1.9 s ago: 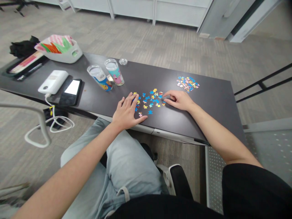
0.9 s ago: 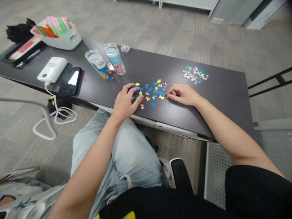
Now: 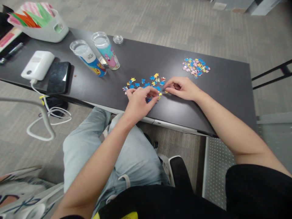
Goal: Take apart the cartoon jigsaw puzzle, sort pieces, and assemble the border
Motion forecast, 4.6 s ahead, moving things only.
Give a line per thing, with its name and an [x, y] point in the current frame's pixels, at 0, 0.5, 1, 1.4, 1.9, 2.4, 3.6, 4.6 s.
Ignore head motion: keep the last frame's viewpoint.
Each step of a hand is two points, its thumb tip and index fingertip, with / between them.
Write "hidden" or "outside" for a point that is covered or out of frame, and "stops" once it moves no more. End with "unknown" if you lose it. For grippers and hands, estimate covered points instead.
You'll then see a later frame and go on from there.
yellow puzzle piece: [160, 94] [165, 102] [168, 98] [169, 99] [167, 101] [166, 101] [167, 102] [168, 98]
yellow puzzle piece: [144, 95] [144, 95] [145, 95] [153, 98] [163, 101] [164, 101] [164, 102] [164, 99]
left hand: [155, 97]/[157, 96] [144, 94]/[143, 92] [145, 97]/[144, 94] [153, 99]/[155, 98] [160, 101]/[161, 99] [164, 100]/[161, 100] [144, 97]/[141, 95] [158, 98]/[159, 97]
right hand: [163, 91]/[165, 91] [163, 106]/[167, 100] [166, 103]/[169, 100] [167, 105]/[170, 100] [164, 107]/[167, 101] [164, 102]/[166, 100] [163, 102]/[163, 96] [164, 103]/[166, 99]

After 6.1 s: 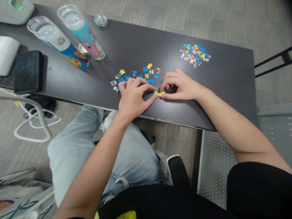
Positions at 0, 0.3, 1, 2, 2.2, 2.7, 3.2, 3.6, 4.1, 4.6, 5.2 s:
orange and blue puzzle piece: hidden hidden [161, 85] [163, 77] stops
yellow puzzle piece: [163, 93] [162, 93] [165, 96] [166, 98] stops
blue and red puzzle piece: hidden hidden hidden hidden hidden hidden hidden hidden [118, 85] [120, 86] [129, 88]
left hand: [157, 94]/[156, 92] [157, 94]/[156, 92] [158, 105]/[164, 102] [116, 91]/[113, 86] [117, 87]/[114, 81] [121, 77]/[122, 76] [115, 71]/[116, 68] [117, 80]/[116, 78] [111, 77]/[115, 76] [116, 87]/[118, 83] [123, 91]/[124, 87]
right hand: [158, 99]/[160, 93] [159, 98]/[158, 92] [162, 86]/[161, 83] [165, 77]/[166, 77] [164, 78]/[165, 79] [159, 96]/[157, 89] [160, 91]/[158, 87] [160, 94]/[158, 88] [161, 95]/[159, 90] [161, 91]/[159, 89] [162, 91]/[159, 89]

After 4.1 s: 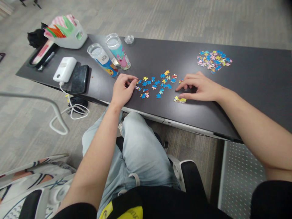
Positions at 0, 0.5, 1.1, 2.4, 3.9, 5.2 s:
blue and white puzzle piece: hidden [134, 87] hidden [134, 86] [169, 98] [172, 99]
blue and red puzzle piece: [138, 88] [140, 89] [147, 91] [145, 92] hidden hidden
left hand: [134, 81]/[137, 81] [136, 90]/[139, 87] [142, 93]/[143, 90] [134, 89]/[134, 86] [166, 102]/[169, 97] [172, 102]/[167, 98]

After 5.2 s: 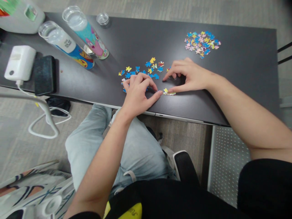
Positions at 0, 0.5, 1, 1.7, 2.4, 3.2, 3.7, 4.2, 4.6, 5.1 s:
yellow puzzle piece: [173, 93] [173, 93] [174, 93] [174, 93] [175, 95] [182, 92] stops
yellow puzzle piece: [170, 94] [170, 93] [170, 93] [170, 93] [171, 95] [178, 93] stops
yellow and white puzzle piece: [166, 91] [166, 91] [165, 91] [166, 93] [167, 92] [174, 93] [174, 92] hidden hidden hidden
blue and white puzzle piece: [160, 92] [159, 92] [161, 91] [161, 91] [163, 93] [170, 94] stops
pink puzzle piece: hidden hidden hidden hidden hidden [134, 90] [148, 98] [151, 93] [153, 92] [160, 93]
left hand: [160, 95]/[155, 91] [157, 96]/[157, 90] [162, 94]/[158, 90] [161, 93]/[159, 91] [128, 73]/[133, 78] [134, 92]/[132, 89] [145, 98]/[152, 98] [147, 93]/[150, 92] [152, 93]/[150, 88] [158, 96]/[159, 92]
right hand: [165, 93]/[162, 83] [167, 94]/[162, 82] [167, 92]/[162, 82] [166, 93]/[164, 90] [165, 95]/[162, 89] [173, 95]/[167, 83] [171, 92]/[166, 82] stops

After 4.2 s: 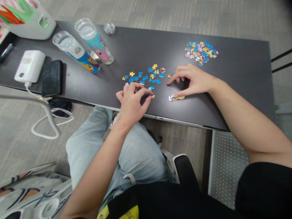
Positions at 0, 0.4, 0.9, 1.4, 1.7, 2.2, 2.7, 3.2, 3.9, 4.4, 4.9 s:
pink puzzle piece: [153, 97] [155, 96] [161, 97] [168, 98] [168, 98] [167, 97] stops
red and white puzzle piece: [163, 70] [163, 70] [163, 70] [163, 70] [163, 70] [163, 70] [163, 70] [163, 70] [163, 70] [165, 69] [165, 95]
left hand: [149, 97]/[152, 96] [153, 97]/[152, 93] [159, 99]/[161, 96] [168, 100]/[168, 97] [168, 99]/[167, 97] [155, 93]/[156, 88] [130, 89]/[131, 86] [132, 89]/[135, 89] [148, 80]/[149, 76] [160, 71]/[162, 69] [163, 94]/[162, 97]
right hand: [172, 100]/[166, 86] [173, 99]/[167, 86] [171, 99]/[167, 86] [171, 99]/[166, 86] [171, 98]/[166, 85] [171, 99]/[166, 86] [171, 97]/[167, 86] stops

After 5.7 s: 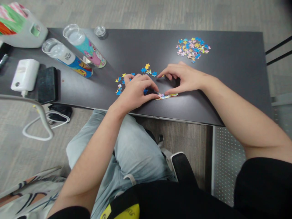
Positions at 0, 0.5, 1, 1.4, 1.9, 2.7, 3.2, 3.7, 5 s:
red and white puzzle piece: [158, 98] [158, 99] [158, 93] stops
blue and red puzzle piece: hidden hidden [129, 88] [129, 88] [130, 93] [154, 94] [155, 93] [156, 92] hidden
left hand: [161, 95]/[156, 94] [160, 96]/[155, 95] [122, 78]/[121, 76] [127, 91]/[123, 89] [130, 95]/[129, 94] [156, 97]/[155, 91] [156, 96]/[154, 93] [157, 93]/[156, 91] [156, 91]/[159, 91]

